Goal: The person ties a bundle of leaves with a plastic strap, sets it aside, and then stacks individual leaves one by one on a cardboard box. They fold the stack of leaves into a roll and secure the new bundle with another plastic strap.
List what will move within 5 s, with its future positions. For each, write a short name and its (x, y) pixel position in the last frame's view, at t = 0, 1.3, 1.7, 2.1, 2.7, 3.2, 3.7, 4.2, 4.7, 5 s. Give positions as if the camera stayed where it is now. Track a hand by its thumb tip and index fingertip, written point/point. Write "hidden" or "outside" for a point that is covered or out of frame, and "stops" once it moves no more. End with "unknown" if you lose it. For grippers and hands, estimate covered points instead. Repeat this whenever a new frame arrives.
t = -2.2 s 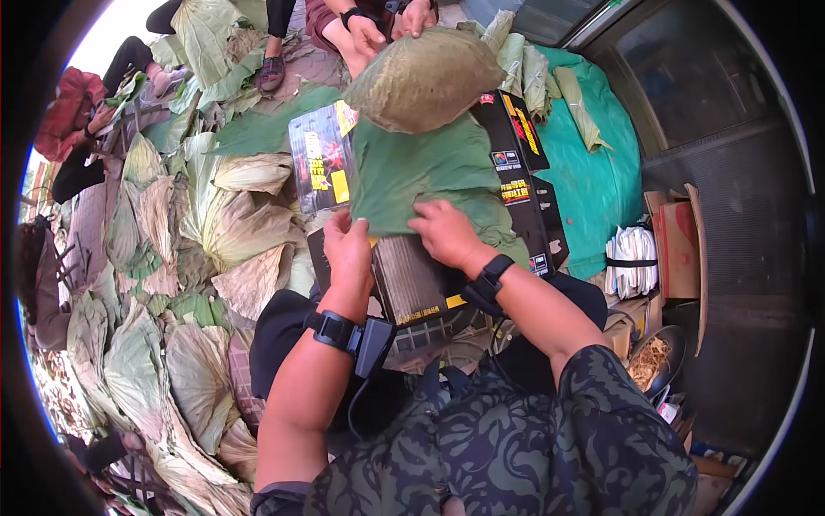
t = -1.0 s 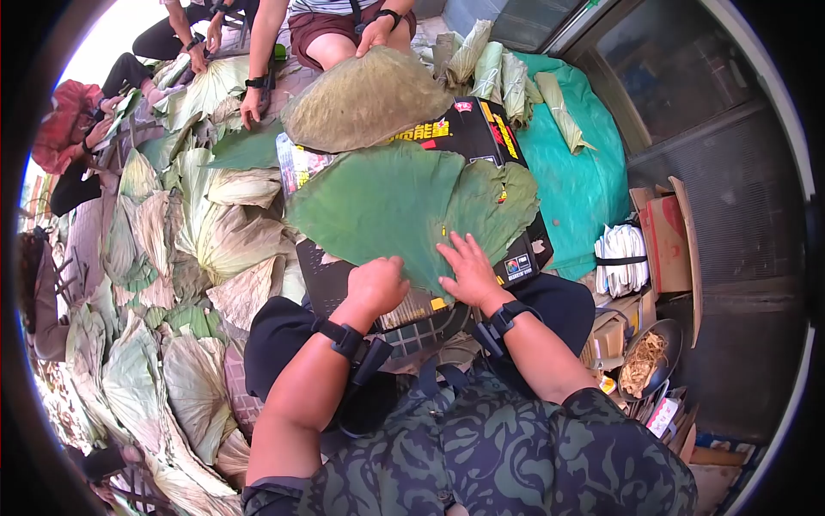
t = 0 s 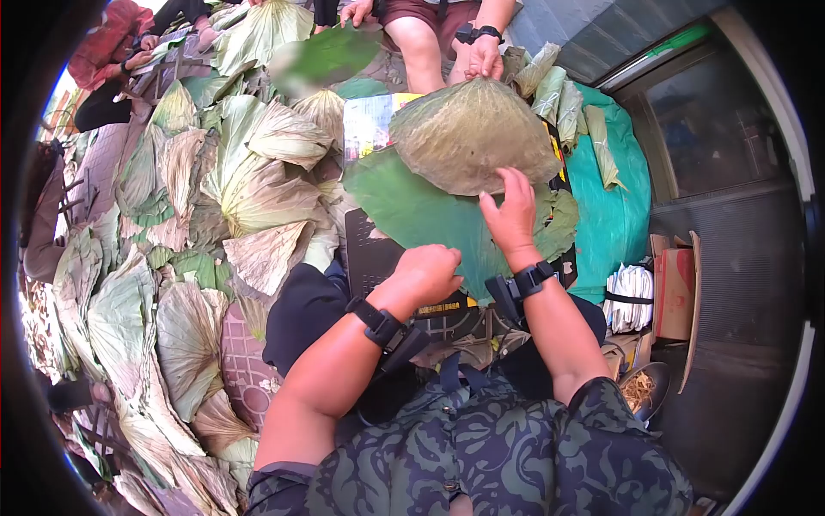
brown dried lotus leaf: (473, 137) (518, 185) (489, 202) (494, 211) (432, 189) stops
green lotus leaf with gray edges: (329, 57) (329, 57) (329, 57) (329, 57) (445, 125) (515, 157) (453, 145) (498, 203) (487, 188) (471, 191)
left hand: (457, 281)/(454, 263) (468, 226)/(458, 212) (478, 239)/(479, 233) (451, 236)/(449, 238) (458, 227)/(454, 232) (495, 233)/(487, 210) (461, 191)/(476, 195) (454, 206)/(453, 215) (450, 234)/(427, 217) (456, 238)/(434, 212)
right hand: (484, 195)/(500, 169) (498, 208)/(498, 196) (507, 236)/(505, 227) (509, 255)/(539, 244) (482, 126)/(470, 112) (504, 223)/(503, 214) (493, 224)/(499, 216) (497, 242)/(498, 242) (496, 224)/(515, 199) (459, 194)/(471, 165)

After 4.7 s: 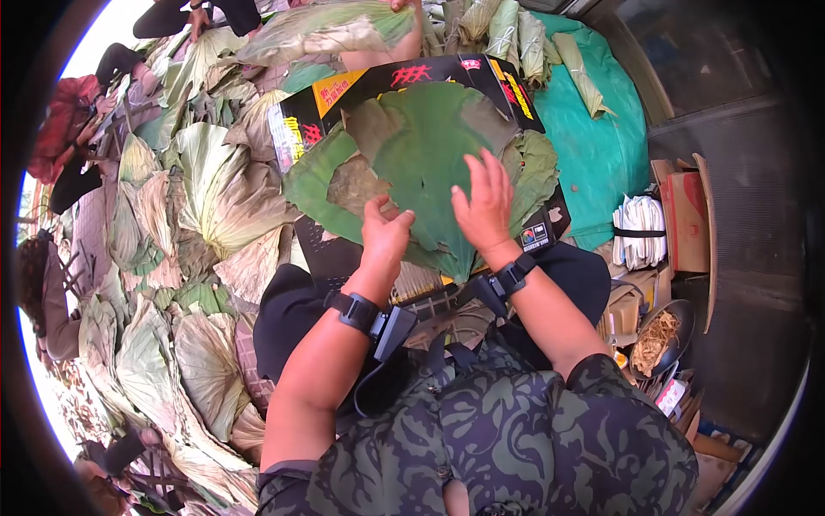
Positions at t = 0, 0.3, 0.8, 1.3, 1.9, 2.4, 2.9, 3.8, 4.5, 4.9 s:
yellow-veined lotus leaf with pale torn edge: (329, 32) (329, 32) (346, 57) (353, 155) (431, 146) (442, 157) (446, 167) (427, 179) (439, 176) (439, 176)
gray-green fan-shaped lotus leaf: hidden hidden hidden hidden (295, 55) (295, 55) (295, 55) (295, 55) (295, 55) (340, 37)
left hand: (409, 211)/(385, 197) (414, 216)/(388, 191) (417, 197)/(405, 181) (376, 196)/(380, 189) (346, 170)/(325, 167) (439, 227)/(442, 208) (392, 219)/(367, 190) (380, 184)/(356, 156) (444, 129)/(419, 111) (394, 32)/(387, 42)
right hand: (456, 190)/(471, 158) (414, 163)/(421, 129) (451, 58)/(444, 57) (457, 176)/(438, 182) (494, 204)/(491, 204) (471, 231)/(469, 234) (475, 240)/(471, 243) (441, 159)/(441, 128) (475, 188)/(476, 159) (506, 188)/(504, 167)

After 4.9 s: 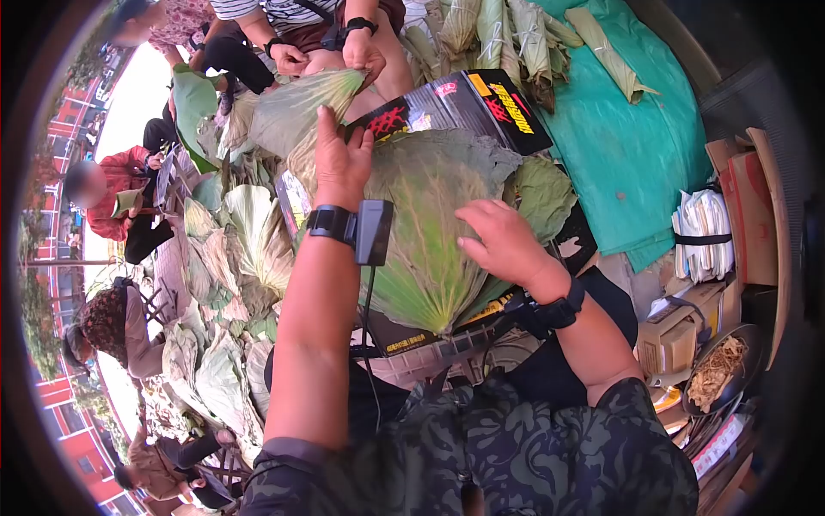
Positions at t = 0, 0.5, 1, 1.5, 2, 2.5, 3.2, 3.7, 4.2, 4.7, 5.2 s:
gray-green fan-shaped lotus leaf: (299, 114) (348, 138) (420, 206) (415, 212) (413, 225) (413, 215) (360, 212) (355, 207) (355, 215) (355, 207) hidden
bundle of layered lotus leaves: hidden hidden hidden hidden hidden (450, 230) (400, 232) (395, 229) (388, 240) (388, 242) (407, 230)
left hand: (316, 110)/(332, 110) (356, 206)/(355, 197) (376, 246)/(360, 234) (358, 255)/(358, 251) (420, 255)/(409, 230) (453, 265)/(447, 218) (405, 231)/(408, 232) (408, 238)/(406, 235) (349, 287)/(327, 282) (341, 259)/(339, 257) (405, 267)/(392, 244)
right hand: (467, 243)/(465, 218) (465, 208)/(450, 192) (433, 251)/(431, 234) (458, 250)/(457, 246) (507, 266)/(515, 257) (496, 263)/(497, 258) (457, 281)/(462, 261) (431, 229)/(431, 192) (419, 247)/(423, 203) (419, 245)/(421, 204) (416, 247)/(414, 200)

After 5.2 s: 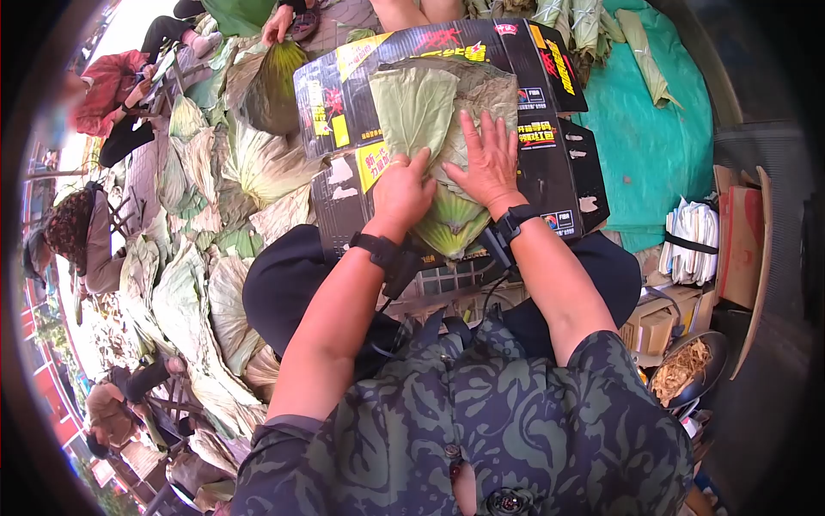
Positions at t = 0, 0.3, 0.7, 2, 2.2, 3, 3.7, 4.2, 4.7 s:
bundle of layered lotus leaves: (445, 142) (445, 146) (446, 149) (446, 153) (443, 152) (446, 170) (445, 197) (443, 227) (402, 229)
left hand: (432, 179)/(423, 153) (420, 198)/(411, 174) (429, 210)/(414, 208) (447, 165)/(439, 130) (439, 163)/(434, 130) (420, 156)/(419, 153) (448, 210)/(466, 209) (446, 214)/(468, 209) (414, 218)/(424, 202)
right hand: (448, 162)/(462, 113) (447, 162)/(446, 130) (448, 161)/(446, 130) (446, 188)/(449, 164) (445, 177)/(452, 157) (442, 170)/(451, 132) (449, 235)/(449, 217) (480, 279)/(496, 245) (443, 308)/(450, 275)

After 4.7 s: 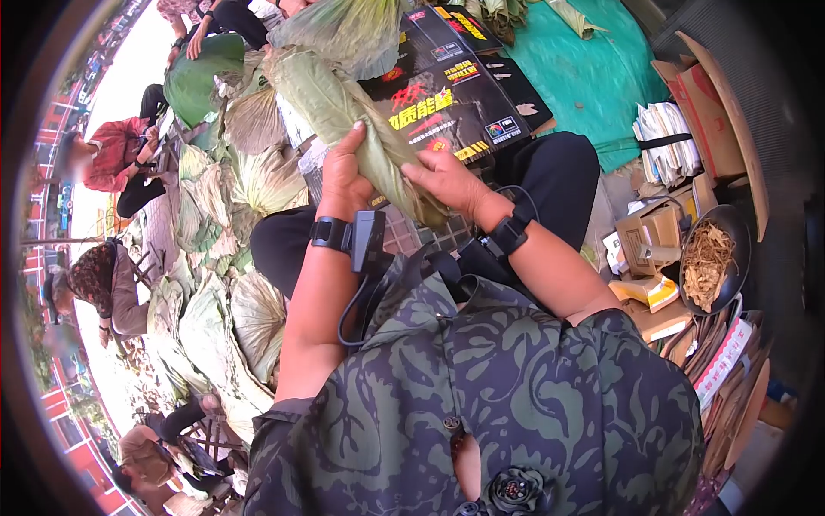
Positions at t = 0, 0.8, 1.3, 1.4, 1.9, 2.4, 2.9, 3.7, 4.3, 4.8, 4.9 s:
bundle of layered lotus leaves: (355, 132) (412, 116) (415, 109) (416, 107) (454, 93) (457, 73) (377, 113) (326, 122) stops
white plastic strap: hidden (609, 219) (572, 226) (568, 226) (579, 191) (470, 142) (417, 147) (375, 137) (411, 128) (348, 150) (344, 146)
left hand: (361, 123)/(370, 118) (367, 90)/(385, 92) (380, 88)/(391, 94) (384, 90)/(394, 96) (417, 96)/(422, 100) (419, 103)/(437, 90) (399, 136)/(396, 131) (369, 136)/(369, 136) (377, 145)/(371, 142) (371, 136)/(372, 138) (366, 132)/(370, 135)
right hand: (398, 179)/(405, 167) (658, 158)/(657, 156) (559, 240)/(557, 238) (556, 239)/(553, 237) (589, 194)/(587, 190) (490, 139)/(476, 135) (438, 149)/(427, 150) (379, 143)/(375, 138) (339, 150)/(340, 146) (368, 131)/(381, 128) (373, 128)/(382, 128)

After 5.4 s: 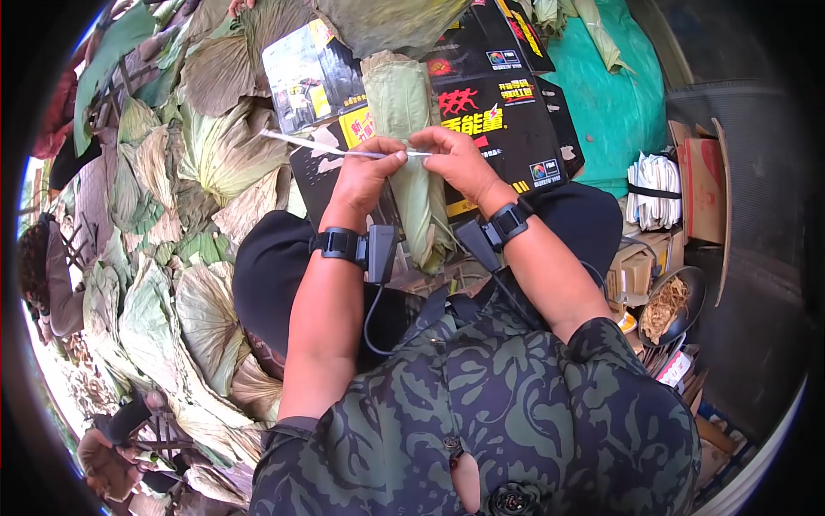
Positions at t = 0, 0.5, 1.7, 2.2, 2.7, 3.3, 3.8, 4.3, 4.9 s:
white plastic strap: (384, 155) (389, 157) (417, 156) (421, 165) (425, 162) (428, 163) (423, 173) (418, 157) (419, 159)
left hand: (404, 152)/(404, 150) (410, 160)/(406, 159) (399, 166)/(385, 172) (432, 174)/(427, 175) (429, 171)/(427, 163) (429, 163)/(425, 163) (423, 176)/(415, 172) (413, 156)/(408, 155) (417, 161)/(410, 158)
right hand: (423, 158)/(411, 146) (421, 154)/(404, 146) (450, 144)/(447, 140) (447, 167)/(450, 160) (431, 162)/(427, 159) (433, 182)/(440, 180) (426, 170)/(420, 162) (424, 155)/(418, 144) (427, 159)/(425, 156)

